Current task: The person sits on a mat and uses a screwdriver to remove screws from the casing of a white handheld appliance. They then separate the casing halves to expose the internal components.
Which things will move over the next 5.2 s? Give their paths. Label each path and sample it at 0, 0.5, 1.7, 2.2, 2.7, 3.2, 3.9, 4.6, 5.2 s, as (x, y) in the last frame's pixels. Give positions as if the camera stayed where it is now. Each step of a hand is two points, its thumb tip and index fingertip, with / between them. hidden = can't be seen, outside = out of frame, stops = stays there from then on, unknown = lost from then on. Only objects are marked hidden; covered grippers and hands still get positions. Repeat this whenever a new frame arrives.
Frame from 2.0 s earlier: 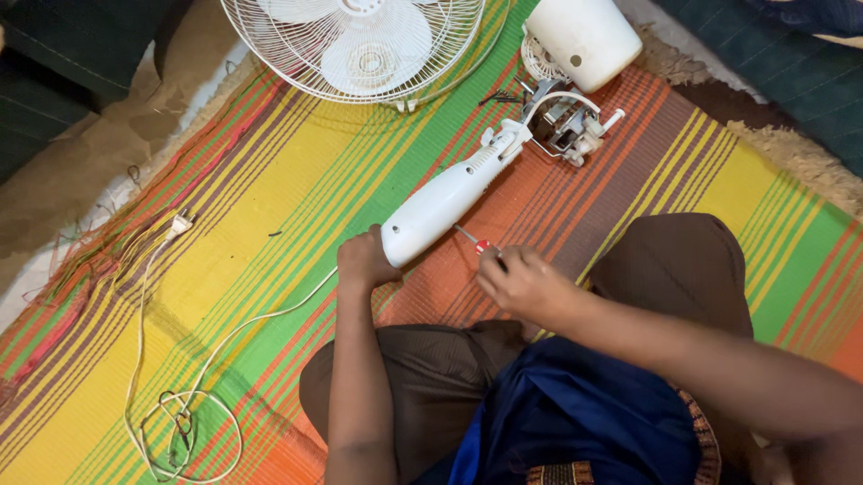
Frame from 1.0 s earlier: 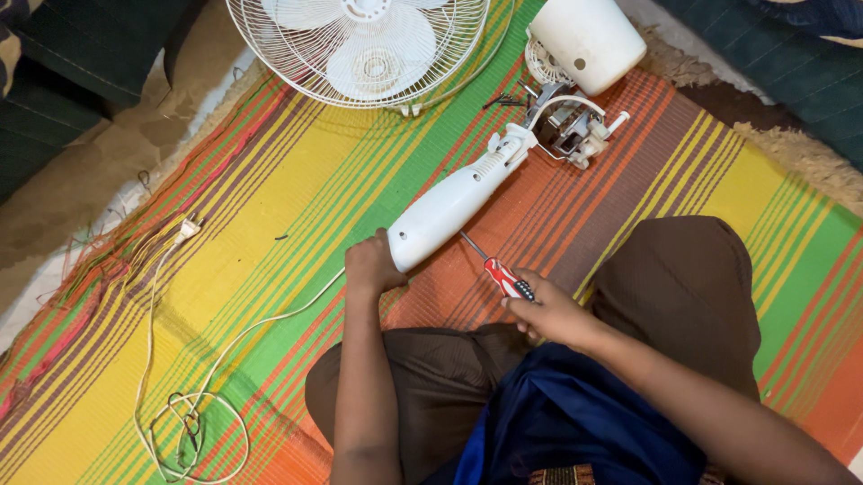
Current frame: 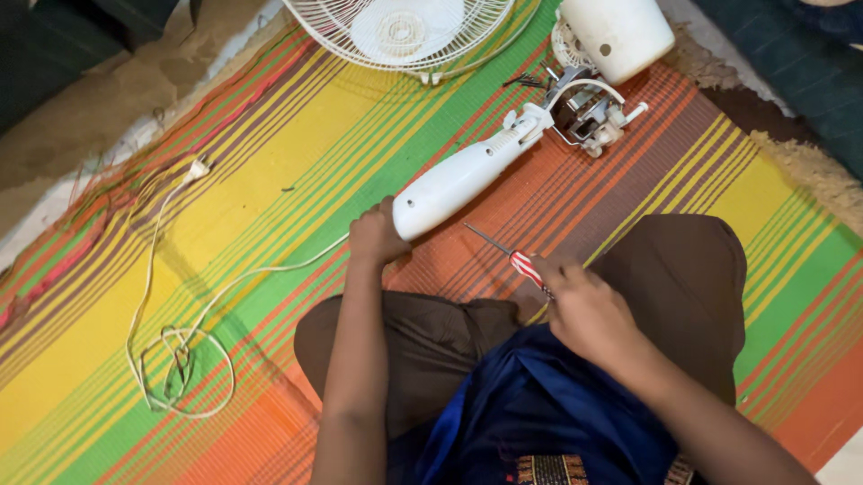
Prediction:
screwdriver with stars-and-stripes handle: (522, 264) (481, 251) (461, 238) (461, 236) (466, 240) (475, 255) (478, 258) (477, 255) (473, 262)
left hand: (403, 249)/(392, 207) (413, 251)/(374, 221) (418, 242)/(388, 227) (418, 242)/(387, 227) (419, 241)/(388, 229) (420, 244)/(387, 233) (416, 245)/(388, 227) stops
right hand: (553, 300)/(537, 256) (491, 273)/(494, 242) (467, 260)/(480, 242) (488, 264)/(473, 236) (488, 266)/(476, 241) (496, 255)/(495, 252) (484, 284)/(488, 277) (490, 291)/(487, 244) (480, 282)/(477, 285)

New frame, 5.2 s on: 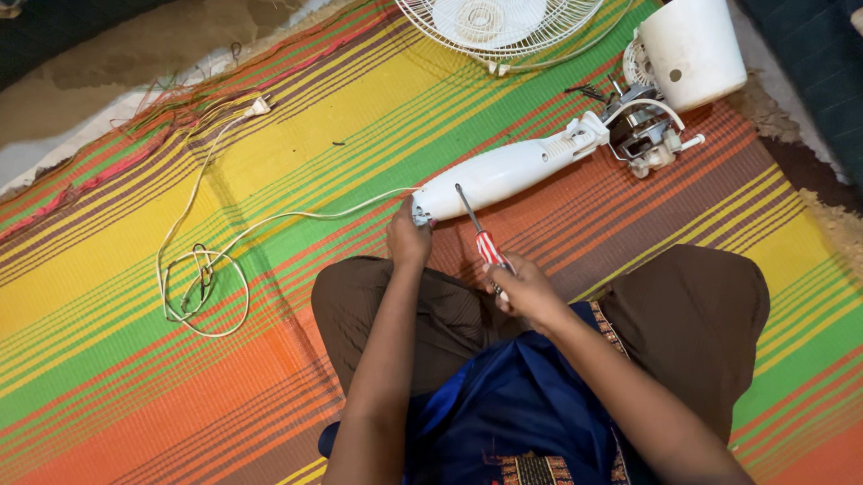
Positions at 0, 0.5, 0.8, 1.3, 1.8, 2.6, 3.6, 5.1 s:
screwdriver with stars-and-stripes handle: (487, 247) (491, 214) (496, 233) (484, 233) (484, 227) (488, 230) (493, 243) (493, 245)
right hand: (489, 266)/(486, 270) (513, 237)/(512, 223) (500, 264)/(516, 222) (495, 249)/(484, 247) (484, 254)/(493, 222) (485, 261)/(496, 217) (498, 265)/(508, 246) (507, 266)/(514, 243)

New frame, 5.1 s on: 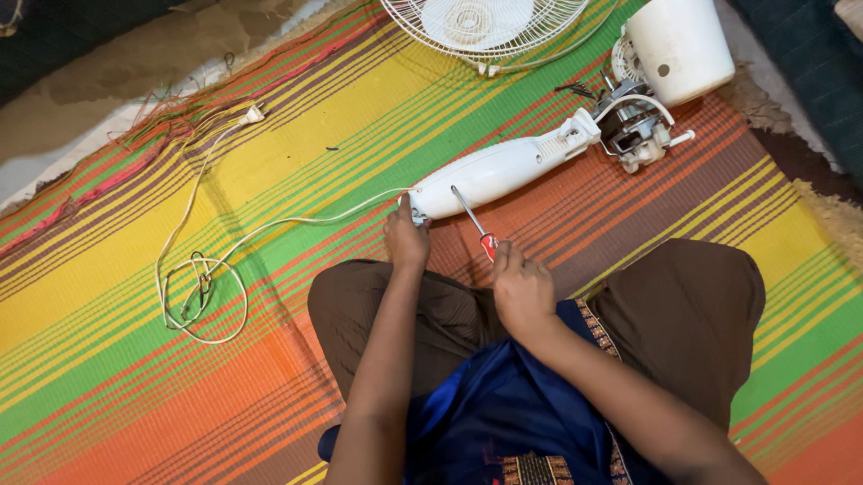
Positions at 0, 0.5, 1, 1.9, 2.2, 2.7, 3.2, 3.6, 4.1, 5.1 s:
screwdriver with stars-and-stripes handle: (488, 244) (486, 254) (488, 248) (493, 256) (497, 253) (481, 251) (482, 251) (485, 254) (482, 248) (486, 262)
left hand: (427, 224)/(404, 194) (427, 223)/(404, 193) (425, 222)/(404, 194) (424, 221)/(403, 191) (423, 220)/(402, 191) (420, 220)/(400, 191) (418, 222)/(401, 190) (418, 223)/(401, 191) (487, 249)/(475, 236) (486, 249)/(485, 242)
right hand: (503, 264)/(509, 242) (495, 260)/(479, 265) (503, 272)/(508, 245) (493, 278)/(510, 262) (499, 283)/(512, 252) (488, 269)/(485, 257) (484, 270)/(485, 254) (483, 268)/(487, 252) (484, 282)/(495, 247) (476, 294)/(495, 275)

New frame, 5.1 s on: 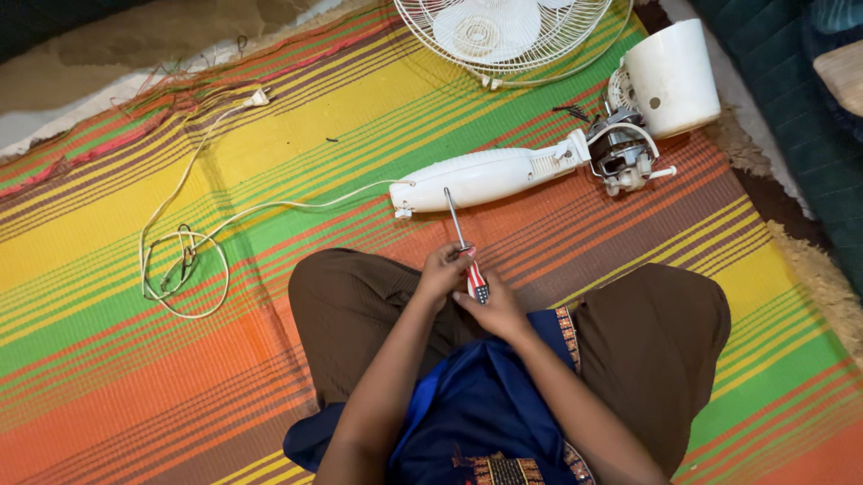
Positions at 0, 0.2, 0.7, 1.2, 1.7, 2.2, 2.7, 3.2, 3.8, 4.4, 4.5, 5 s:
screwdriver with stars-and-stripes handle: (471, 265) (471, 268) (469, 260) (462, 252) (457, 235) (511, 258) (466, 263) (494, 249) (489, 243) (479, 233) (481, 231) (486, 216)
white fan stand with motor and cord: (500, 172) (500, 172) (500, 172) (505, 166) (494, 158) (514, 170) (502, 170) (508, 160) stops
left hand: (472, 254)/(472, 247) (471, 254)/(474, 248) (447, 230)/(439, 220) (409, 190)/(404, 193) (406, 195)/(383, 175) (432, 196)/(405, 166) (414, 204)/(388, 190) (416, 178)/(391, 174) (425, 194)/(393, 179) stops
right hand: (457, 294)/(478, 279) (476, 282)/(465, 292) (467, 289)/(486, 279) (477, 263)/(460, 273) (457, 251)/(476, 259) (524, 274)/(533, 270) (490, 257)/(452, 267) (483, 274)/(489, 266) (497, 277)/(502, 246) (478, 271)/(489, 228) (478, 261)/(495, 223) (494, 264)/(489, 220)

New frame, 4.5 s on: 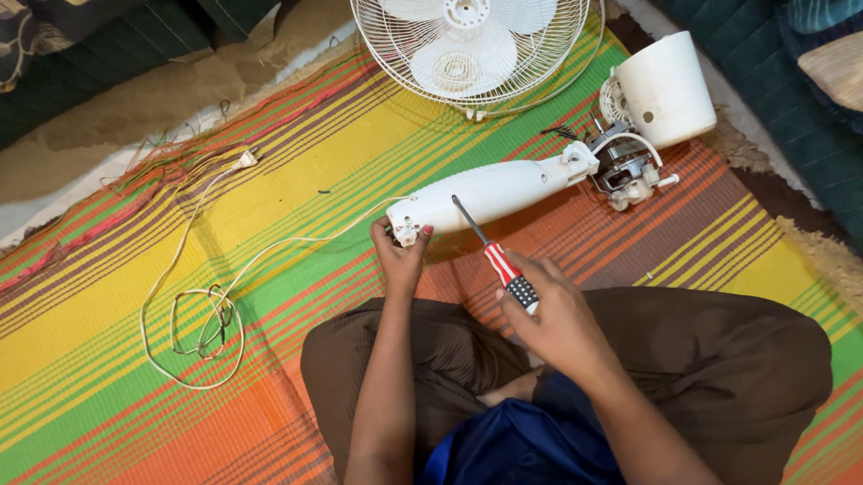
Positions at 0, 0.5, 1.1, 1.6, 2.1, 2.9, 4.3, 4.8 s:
screwdriver with stars-and-stripes handle: (499, 260) (500, 244) (512, 246) (508, 285) (515, 280) (515, 288) (508, 297) (504, 262)
right hand: (502, 290)/(511, 251) (515, 291)/(504, 248) (521, 282)/(528, 240) (516, 307)/(510, 312) (523, 319)/(526, 275) (515, 305)/(530, 281) (505, 326)/(514, 296) (514, 297)/(520, 264)

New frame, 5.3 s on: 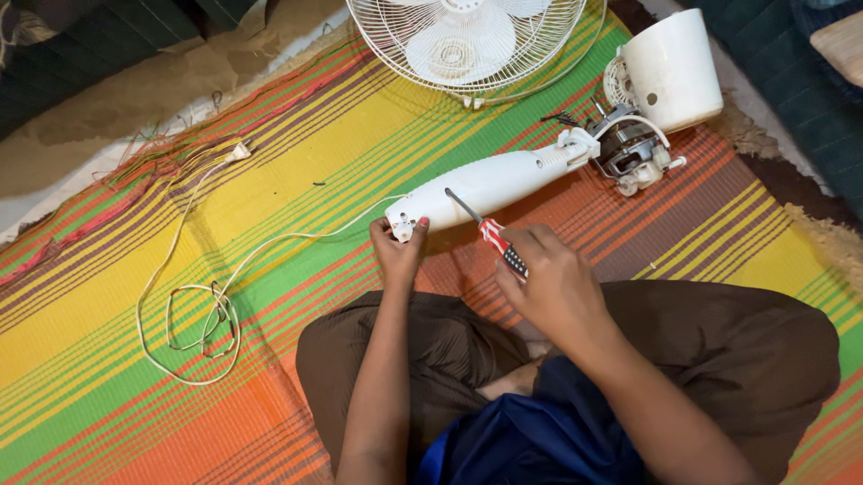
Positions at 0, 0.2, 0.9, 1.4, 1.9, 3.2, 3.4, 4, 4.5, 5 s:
screwdriver with stars-and-stripes handle: (492, 233) (484, 227) (482, 221) (474, 212) (474, 204) (471, 196) (478, 205) (480, 212) (485, 212) (472, 222)
right hand: (502, 264)/(505, 232) (495, 260)/(493, 230) (482, 245)/(500, 219) (502, 234)/(501, 216) (505, 222)/(505, 211) (475, 211)/(495, 195) (483, 214)/(495, 204) (482, 234)/(497, 208) (494, 232)/(505, 208) (472, 249)/(491, 221)

